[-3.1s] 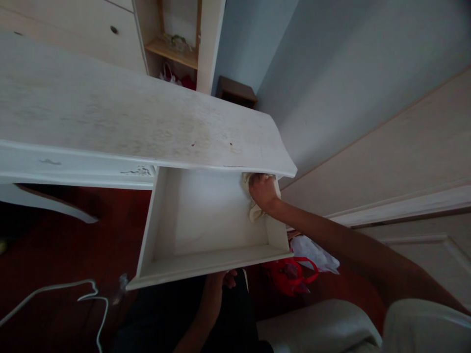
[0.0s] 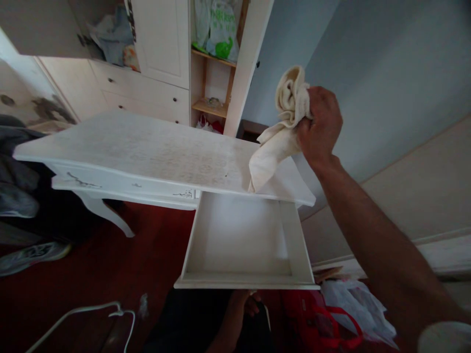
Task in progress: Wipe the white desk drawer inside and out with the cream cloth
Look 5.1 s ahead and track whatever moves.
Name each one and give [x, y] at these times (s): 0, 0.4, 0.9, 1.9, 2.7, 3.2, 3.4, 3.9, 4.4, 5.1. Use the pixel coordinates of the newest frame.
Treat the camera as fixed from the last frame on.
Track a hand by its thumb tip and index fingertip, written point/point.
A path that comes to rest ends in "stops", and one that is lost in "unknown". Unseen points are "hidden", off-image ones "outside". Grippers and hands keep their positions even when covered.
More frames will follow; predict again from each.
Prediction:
cream cloth: [285, 126] [251, 176] [253, 174] [276, 169] stops
white desk drawer: [247, 243] [244, 242] [243, 242] [246, 241] [252, 240] [251, 233] [252, 230] [250, 218] [246, 206] [246, 202]
left hand: [254, 285]/[257, 298] [252, 286]/[255, 299] [251, 285]/[254, 290] [245, 286]/[249, 290] [251, 282]/[259, 290] [250, 265]/[256, 270] [250, 257]/[256, 262] [248, 235]/[252, 239] [246, 209]/[249, 216] [245, 201]/[249, 207]
right hand: [303, 117]/[296, 95] [259, 183]/[250, 171] [258, 193]/[253, 167] [275, 177]/[279, 166] stops

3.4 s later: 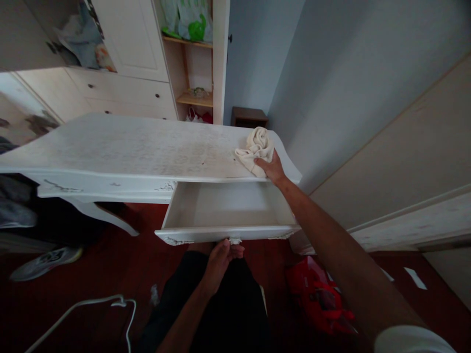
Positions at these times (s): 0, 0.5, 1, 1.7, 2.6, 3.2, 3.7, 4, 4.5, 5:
cream cloth: [255, 151] [255, 151] [255, 152] [254, 152] [282, 208] [218, 198] [172, 200] [169, 202] [227, 201] [296, 196]
white desk drawer: [228, 215] [227, 204] [226, 193] [227, 189] [223, 187] stops
left hand: [229, 241]/[238, 246] [227, 220]/[235, 224] [227, 196]/[233, 202] [228, 188]/[233, 193] [170, 151]/[170, 154] [170, 153]/[173, 155] stops
right hand: [254, 158]/[260, 145] [254, 159]/[260, 147] [254, 159]/[261, 146] [254, 159]/[261, 146] [280, 212]/[291, 204] [220, 194]/[241, 191] [171, 198]/[191, 189] [164, 205]/[175, 192] [232, 195]/[235, 192] [300, 194]/[306, 189]

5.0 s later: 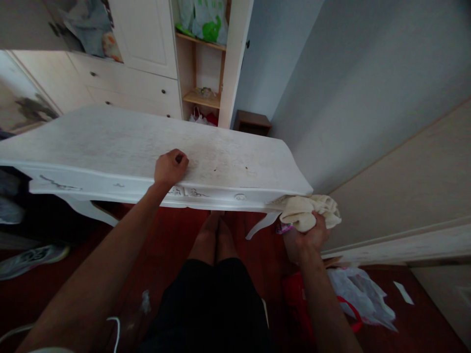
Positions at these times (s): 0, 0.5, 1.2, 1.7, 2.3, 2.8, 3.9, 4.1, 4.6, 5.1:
cream cloth: [308, 211] [259, 151] [255, 160] stops
white desk drawer: [238, 198] [238, 198] [238, 198] [238, 198] [241, 200] [245, 201] [247, 237] [248, 243] stops
right hand: [314, 210]/[320, 205] [263, 163]/[262, 146] [267, 176]/[267, 161] [249, 198]/[239, 208] [242, 193]/[236, 200] [243, 198]/[237, 208] [249, 273]/[234, 286] [251, 282]/[235, 295] stops

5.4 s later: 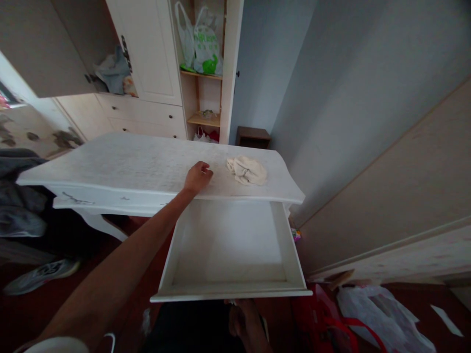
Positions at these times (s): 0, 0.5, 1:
cream cloth: [247, 171] [250, 171] [240, 182]
left hand: [209, 172]/[209, 168] [261, 183]/[251, 153] [243, 191]/[239, 178]

